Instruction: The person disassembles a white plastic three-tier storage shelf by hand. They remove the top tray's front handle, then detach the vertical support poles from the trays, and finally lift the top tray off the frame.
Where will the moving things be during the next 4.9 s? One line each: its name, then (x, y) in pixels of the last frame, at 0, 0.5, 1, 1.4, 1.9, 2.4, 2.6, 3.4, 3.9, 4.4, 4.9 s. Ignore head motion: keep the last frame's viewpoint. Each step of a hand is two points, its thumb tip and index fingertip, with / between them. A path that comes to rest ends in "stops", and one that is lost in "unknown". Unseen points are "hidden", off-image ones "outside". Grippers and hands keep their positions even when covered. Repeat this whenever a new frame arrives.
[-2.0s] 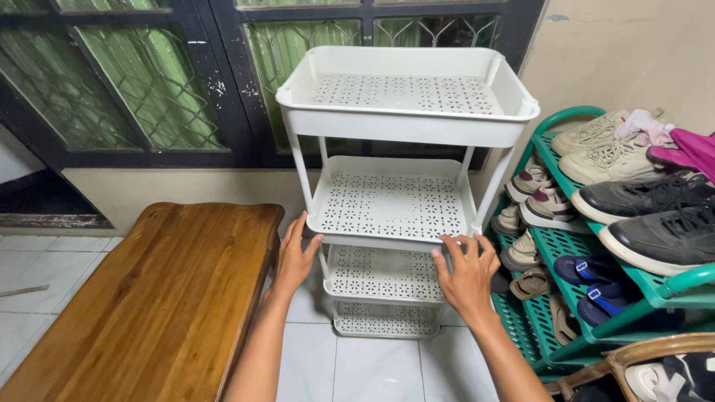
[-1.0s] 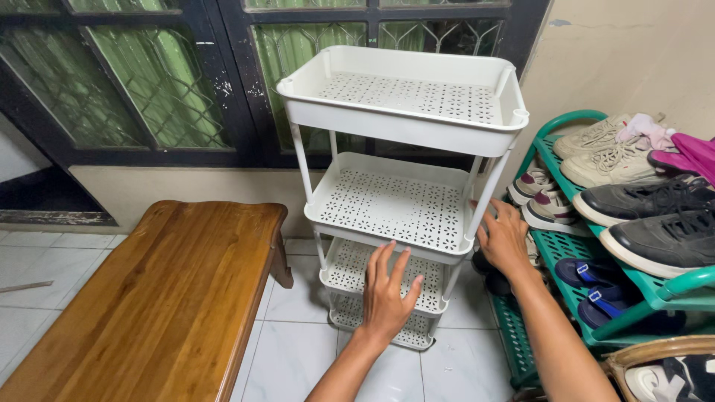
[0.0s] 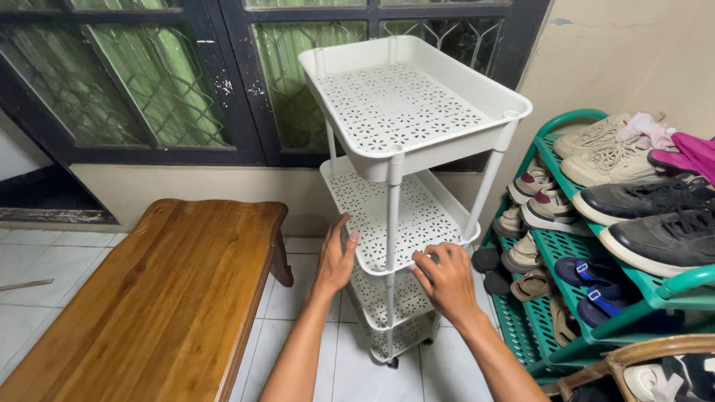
left hand: (355, 234)/(347, 214) (339, 206)/(343, 200) (327, 177)/(350, 178) (348, 176)/(369, 177) (353, 172)/(364, 192) (353, 162)/(361, 195) (354, 161)/(360, 196) (403, 163)/(410, 113) (401, 160)/(408, 118) stops
right hand: (413, 268)/(415, 257) (378, 270)/(382, 259) (428, 238)/(441, 227) (437, 166)/(468, 126) (435, 164)/(462, 125) (438, 165)/(467, 126) (438, 161)/(468, 123) (481, 171)/(478, 163) (481, 168)/(459, 181) stops

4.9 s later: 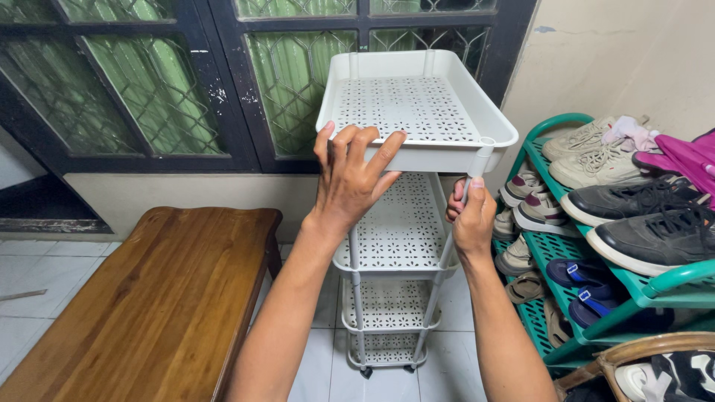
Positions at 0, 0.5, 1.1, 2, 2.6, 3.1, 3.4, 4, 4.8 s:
white perforated plastic tray: (407, 109) (406, 107) (405, 108) (408, 112) (407, 107) (407, 110) (409, 107) (409, 96) (406, 79)
left hand: (397, 176)/(402, 137) (395, 174)/(398, 134) (398, 172)/(399, 132) (337, 129)/(332, 121) (335, 125)/(342, 116) (338, 130)/(343, 118) (342, 127)/(345, 109) (338, 129)/(341, 112) (332, 129)/(340, 104)
right hand: (481, 179)/(458, 195) (484, 175)/(460, 201) (487, 172)/(461, 203) (510, 176)/(464, 189) (510, 141)/(481, 148) (529, 135)/(470, 138) (512, 121)/(465, 134) (505, 118)/(468, 127) (499, 133)/(476, 117)

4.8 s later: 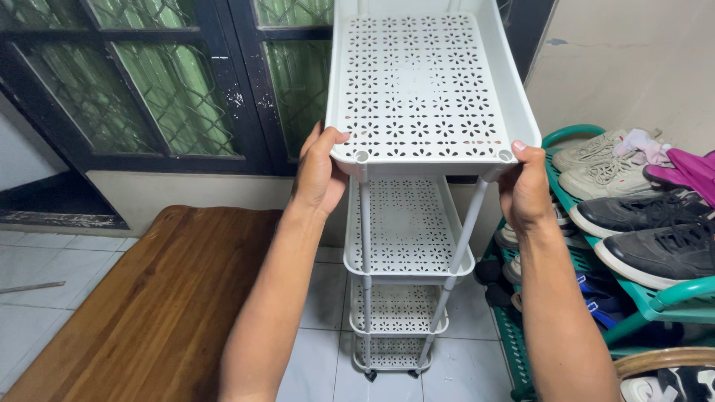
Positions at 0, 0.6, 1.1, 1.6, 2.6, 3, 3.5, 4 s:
white perforated plastic tray: (422, 80) (415, 95) (367, 118) (301, 142) (315, 203) (309, 214) (301, 221) (252, 286)
white plastic tiered shelf cart: (406, 230) (406, 230) (406, 230) (432, 238) (435, 237) (421, 245) stops
left hand: (344, 134)/(353, 108) (328, 177)/(330, 128) (286, 201)/(297, 172) (235, 237)/(249, 206) (262, 284)/(265, 260) (262, 298)/(263, 274) (268, 306)/(251, 283) (238, 312)/(245, 299)
right hand: (521, 142)/(496, 123) (507, 187)/(508, 137) (473, 225)/(480, 188) (411, 260)/(410, 271) (456, 271)/(451, 280) (369, 302)/(365, 288) (353, 317)/(369, 298) (311, 365)/(341, 327)

